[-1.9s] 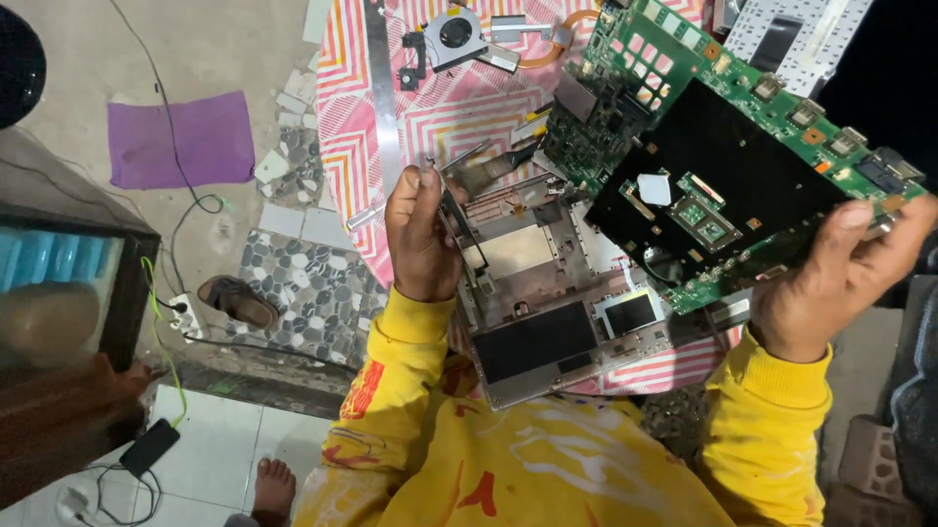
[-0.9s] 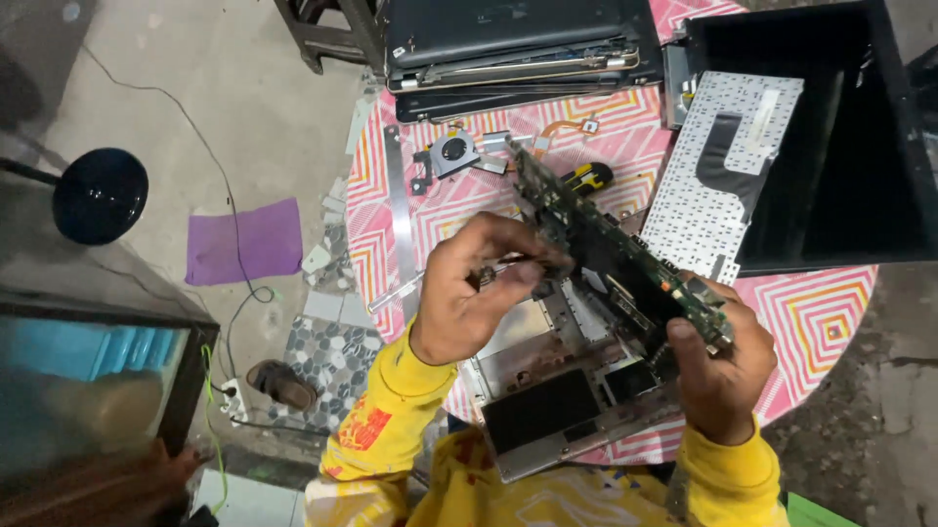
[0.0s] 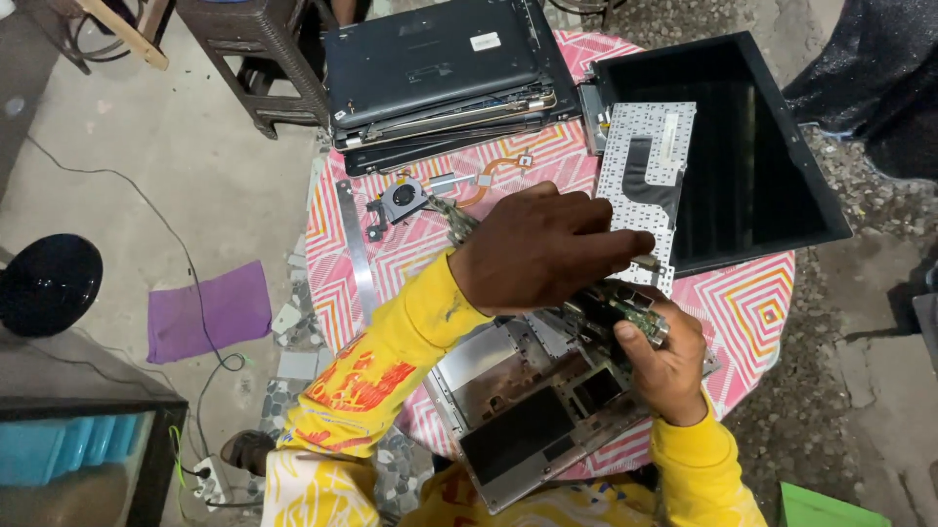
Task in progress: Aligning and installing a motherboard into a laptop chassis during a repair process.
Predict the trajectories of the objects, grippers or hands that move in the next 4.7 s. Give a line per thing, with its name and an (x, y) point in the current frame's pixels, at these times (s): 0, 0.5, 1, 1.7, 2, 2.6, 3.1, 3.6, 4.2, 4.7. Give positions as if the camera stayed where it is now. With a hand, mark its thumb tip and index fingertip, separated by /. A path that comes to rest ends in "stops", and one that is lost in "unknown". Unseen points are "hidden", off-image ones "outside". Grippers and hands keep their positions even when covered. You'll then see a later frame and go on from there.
green laptop motherboard: (579, 300) (556, 277) (554, 279) (553, 280) (554, 280) (556, 281) (556, 280) (551, 297) (550, 308) (542, 313)
metal port bracket: (627, 263) (626, 295) (623, 298) (623, 300) (628, 298) (632, 292) (635, 294) (646, 315) (642, 327) (635, 330)
left hand: (623, 255)/(639, 245) (626, 291)/(640, 274) (615, 292)/(634, 279) (609, 294)/(645, 284) (618, 295)/(645, 283) (625, 295)/(629, 278) (629, 292)/(636, 277) (635, 315)/(650, 291) (629, 322)/(633, 305) (627, 323)/(628, 305)
right hand: (625, 323)/(646, 349) (621, 322)/(629, 333) (622, 324)/(621, 316) (618, 324)/(624, 309) (619, 323)/(621, 309) (624, 319)/(625, 301) (628, 321)/(628, 315) (643, 330)/(667, 294) (640, 339)/(658, 309) (641, 341)/(648, 325)

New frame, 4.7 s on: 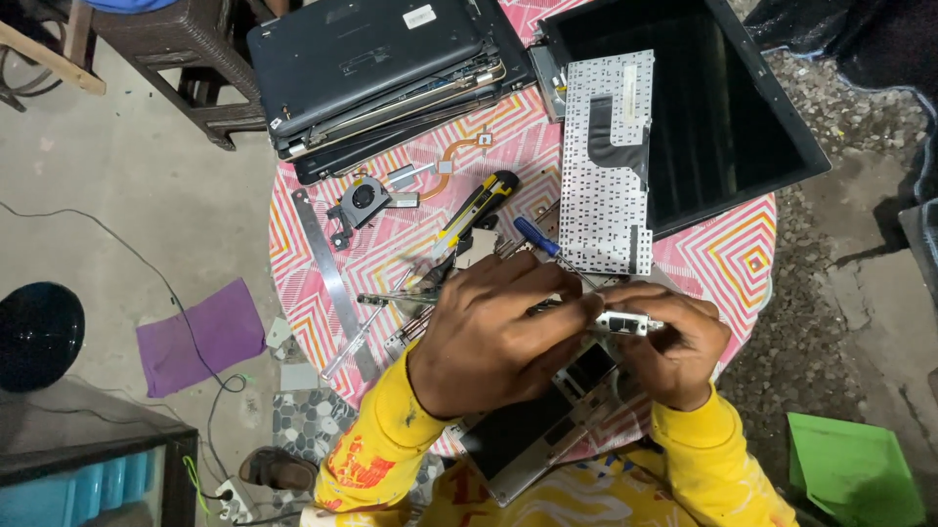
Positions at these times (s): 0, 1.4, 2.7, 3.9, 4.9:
green laptop motherboard: (513, 310) (514, 305) (518, 310) (555, 258) (497, 352)
metal port bracket: (607, 321) (613, 319) (599, 321) (455, 311) (462, 349)
left hand: (590, 326)/(591, 303) (596, 321)/(593, 303) (575, 331)/(579, 301) (471, 312)/(460, 279) (473, 353)/(463, 335)
right hand: (619, 324)/(624, 307) (617, 331)/(633, 294) (618, 327)/(619, 301) (683, 259)/(678, 247) (609, 364)/(606, 356)

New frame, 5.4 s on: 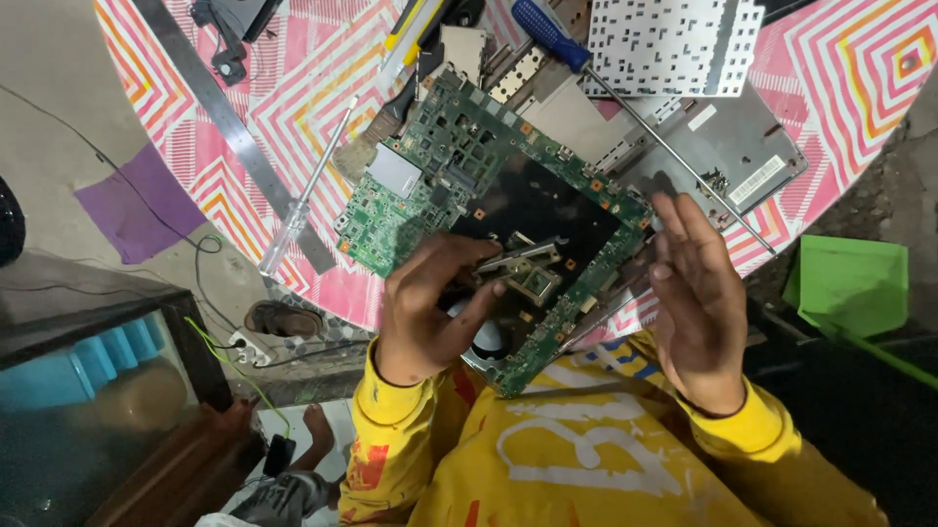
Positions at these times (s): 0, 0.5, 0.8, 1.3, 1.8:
metal port bracket: (516, 259) (637, 288) (663, 219) (669, 199) (651, 226)
left hand: (506, 279)/(502, 247) (634, 304)/(637, 257) (598, 145)/(575, 118) (616, 122)/(570, 129) (605, 158)/(586, 165)
right hand: (658, 265)/(682, 193) (659, 295)/(644, 283) (716, 255)/(701, 242) (720, 243)/(707, 232) (711, 251)/(688, 233)

